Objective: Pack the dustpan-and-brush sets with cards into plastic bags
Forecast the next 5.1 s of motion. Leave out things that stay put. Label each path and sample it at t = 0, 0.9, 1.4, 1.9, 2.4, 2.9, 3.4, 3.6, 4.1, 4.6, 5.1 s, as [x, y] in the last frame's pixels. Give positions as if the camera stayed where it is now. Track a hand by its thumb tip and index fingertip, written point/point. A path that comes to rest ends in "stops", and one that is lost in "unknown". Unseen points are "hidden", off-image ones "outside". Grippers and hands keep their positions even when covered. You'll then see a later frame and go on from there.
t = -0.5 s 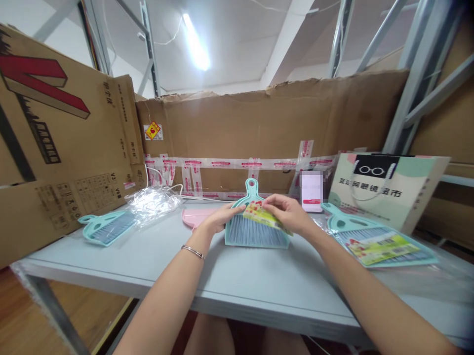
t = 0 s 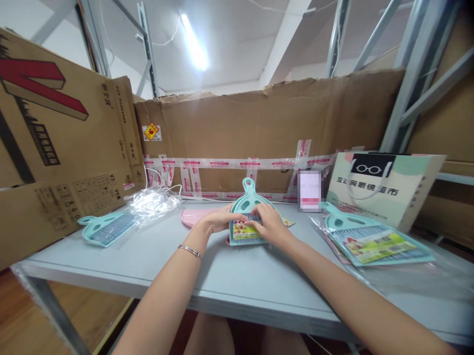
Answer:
teal dustpan-and-brush set: [252, 212] [248, 201] [252, 199] [257, 201] [254, 201] [254, 202] [258, 201] [256, 203] [246, 219] [251, 214] [255, 203]
yellow-green product card: [249, 231] [251, 202] [254, 202] [259, 202] [255, 201] [256, 202] [260, 200] [258, 201] [248, 214] [252, 207] [257, 201]
clear plastic bag: [152, 205] [152, 205] [152, 205] [152, 205] [155, 204] [204, 194] [210, 221] [213, 212] [223, 202] [244, 201] [245, 193]
left hand: [249, 222]/[252, 210] [239, 209]/[239, 196] [243, 210]/[242, 200] [183, 199]/[179, 192] [168, 210]/[172, 206] [196, 199]/[201, 201] [222, 220]/[218, 214] [212, 211]/[213, 214] [211, 203]/[211, 205] [234, 212]/[235, 215] [233, 200]/[236, 206]
right hand: [249, 219]/[252, 218] [265, 201]/[263, 200] [265, 197]/[263, 193] [260, 203]/[263, 196] [258, 205]/[261, 197] [259, 204]/[261, 197] [262, 203]/[265, 196] [261, 204]/[262, 197] [251, 216]/[250, 208] [254, 213]/[254, 203] [259, 206]/[263, 199]

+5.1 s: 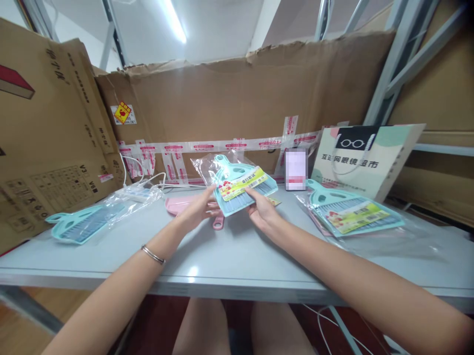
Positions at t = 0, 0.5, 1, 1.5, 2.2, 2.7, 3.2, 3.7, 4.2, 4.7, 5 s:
teal dustpan-and-brush set: [240, 186] [233, 196] [232, 199] [227, 186] [234, 170] [226, 175] [227, 173] [234, 189] [226, 168] [351, 196] [354, 201]
yellow-green product card: [242, 183] [235, 199] [233, 199] [228, 187] [237, 170] [229, 178] [229, 183] [234, 201] [230, 175] [360, 203] [359, 209]
clear plastic bag: [224, 174] [226, 184] [231, 197] [227, 184] [234, 176] [226, 175] [227, 173] [234, 187] [227, 167] [353, 196] [354, 201]
left hand: [216, 184]/[221, 191] [226, 202]/[225, 195] [220, 196]/[221, 198] [212, 193]/[212, 193] [208, 186]/[204, 168] [215, 190]/[209, 185] [215, 194]/[204, 174] [219, 208]/[214, 184] [214, 190]/[207, 169] [339, 206]/[311, 185] [330, 208]/[309, 186]
right hand: [245, 188]/[248, 181] [247, 188]/[248, 187] [246, 195]/[244, 193] [248, 196]/[245, 193] [258, 175]/[262, 184] [250, 179]/[252, 171] [246, 194]/[248, 169] [253, 213]/[243, 201] [256, 177]/[254, 187] [243, 190]/[244, 197] [249, 189]/[249, 194]

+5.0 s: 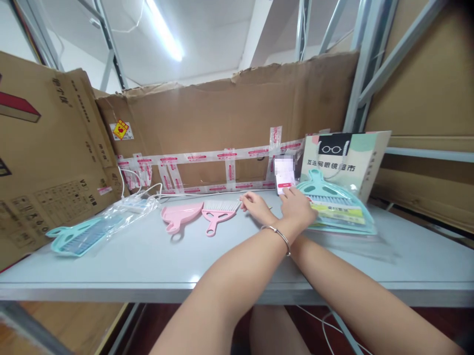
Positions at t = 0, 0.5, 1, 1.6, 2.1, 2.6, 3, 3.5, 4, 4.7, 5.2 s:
yellow-green product card: [337, 212] [323, 220] stops
pink dustpan: [181, 216] [181, 216] [181, 216] [189, 193] [196, 193] [209, 197] [218, 211] [233, 211] [235, 217] [237, 219] [238, 220]
pink brush with white bristles: [218, 214] [218, 214] [218, 214] [218, 222] [219, 213] [221, 213] [223, 210] [228, 210] [229, 215] stops
left hand: [315, 212]/[295, 191] [257, 186]/[255, 185] [206, 204]/[208, 203] [188, 197]/[189, 197] [175, 190]/[174, 185] [197, 194]/[203, 186] [222, 188]/[227, 179] [235, 196]/[240, 190] [231, 187]/[226, 199] [233, 188]/[220, 201] [235, 188]/[220, 201]
right hand: [240, 197]/[241, 202] [245, 194]/[243, 200] [235, 213]/[229, 207] [235, 220]/[232, 220] [236, 212]/[233, 216] [238, 196]/[238, 202] [239, 192]/[237, 191] [238, 190]/[245, 182] [236, 189]/[234, 189] [233, 189]/[233, 190] [234, 190]/[233, 194]

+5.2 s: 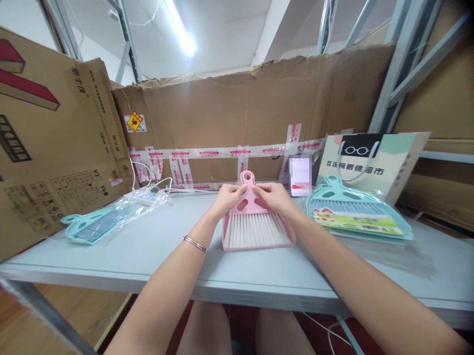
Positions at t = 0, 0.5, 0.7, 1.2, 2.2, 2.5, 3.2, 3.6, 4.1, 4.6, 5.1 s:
pink dustpan: [256, 218] [256, 218] [255, 216] [233, 209] [232, 208] [233, 194] [240, 185] [245, 185] [248, 188] [257, 187] [240, 205]
pink brush with white bristles: [254, 214] [254, 214] [253, 212] [233, 206] [231, 205] [232, 192] [237, 180] [241, 181] [245, 184] [253, 182] [237, 202]
yellow-green product card: hidden hidden hidden [269, 204] [274, 178] [253, 190] [248, 190] [252, 191] [256, 192] [262, 190] [250, 202]
clear plastic bag: [143, 204] [143, 204] [143, 204] [143, 204] [143, 204] [143, 204] [143, 204] [143, 204] [136, 201] [202, 205] [202, 198]
left hand: [251, 185]/[235, 197] [249, 187]/[237, 198] [252, 191]/[247, 200] [230, 194]/[229, 195] [227, 187]/[223, 196] [223, 176]/[225, 183] [241, 190]/[235, 175] [242, 186]/[236, 174] [162, 204]/[165, 199] [205, 209]/[210, 208] [201, 201]/[202, 202]
right hand: [250, 187]/[247, 191] [249, 188]/[248, 191] [251, 185]/[249, 188] [271, 192]/[274, 185] [276, 183]/[272, 181] [245, 192]/[246, 199] [247, 189]/[258, 202] [248, 190]/[249, 186] [253, 191]/[254, 189] [258, 190]/[261, 186] [248, 202]/[246, 199]

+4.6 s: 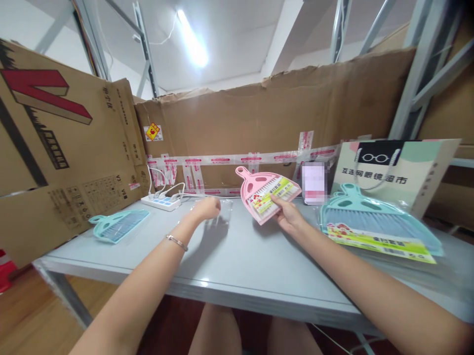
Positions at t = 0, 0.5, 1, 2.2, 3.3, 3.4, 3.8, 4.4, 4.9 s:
pink dustpan: [267, 194] [251, 211] [254, 209] [255, 201] [249, 202] [251, 201] [257, 202] [255, 220] [254, 214]
pink brush with white bristles: [264, 189] [247, 208] [250, 205] [253, 197] [247, 199] [249, 198] [256, 199] [253, 216] [253, 208]
yellow-green product card: [273, 197] [261, 209] [257, 205] [258, 212] [254, 202] [255, 202] [260, 197] [257, 213] [254, 208]
clear plastic bag: [215, 211] [214, 204] [232, 197] [252, 192] [249, 205] [251, 204] [257, 204] [256, 214] [255, 203]
left hand: [216, 214]/[221, 214] [212, 207]/[214, 207] [234, 204]/[237, 207] [251, 211]/[245, 201] [243, 203]/[243, 204] [247, 207]/[246, 203] [244, 199]/[232, 192] [240, 235]/[237, 235] [235, 226]/[230, 231]
right hand: [269, 197]/[272, 194] [258, 209]/[257, 206] [255, 208]/[254, 204] [267, 205]/[269, 200] [267, 202]/[268, 206] [267, 201]/[271, 206] [273, 191]/[282, 203] [278, 218]/[287, 236] [279, 219]/[281, 228]

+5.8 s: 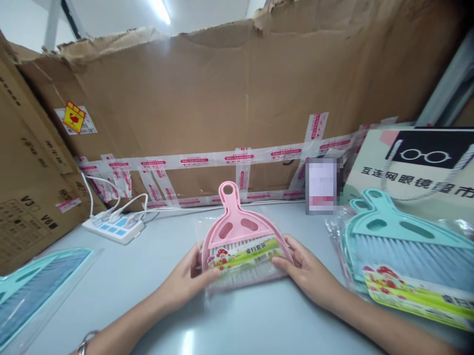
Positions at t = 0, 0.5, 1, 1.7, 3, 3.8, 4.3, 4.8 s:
teal dustpan-and-brush set: [411, 252] [411, 252] [411, 252] [411, 252] [411, 252] [411, 252] [406, 250] [295, 198]
yellow-green product card: [421, 298] [421, 298] [421, 298] [421, 298] [421, 298] [421, 298] [442, 300] [315, 239]
clear plastic bag: [412, 262] [412, 262] [412, 262] [412, 262] [412, 262] [412, 262] [413, 262] [298, 209]
pink dustpan: [241, 245] [229, 243] [239, 237] [279, 194] [115, 296] [170, 248] [165, 247] [165, 247]
pink brush with white bristles: [239, 236] [226, 237] [231, 235] [280, 192] [194, 296] [215, 263] [222, 265] [222, 265]
yellow-green product card: [245, 256] [241, 258] [255, 260] [297, 323] stops
clear plastic bag: [241, 248] [237, 265] [189, 223] outside stops
left hand: [219, 266]/[223, 245] [214, 248]/[208, 240] [165, 214]/[176, 216] [117, 206]/[101, 192] [100, 309]/[98, 280] [141, 273]/[169, 248] [198, 266]/[209, 254] [254, 210]/[244, 200]
right hand: [270, 254]/[263, 243] [269, 265]/[259, 249] [257, 240]/[256, 229] [302, 207]/[302, 196] [205, 277]/[181, 261] [243, 251]/[222, 250] outside [340, 182]/[331, 187]

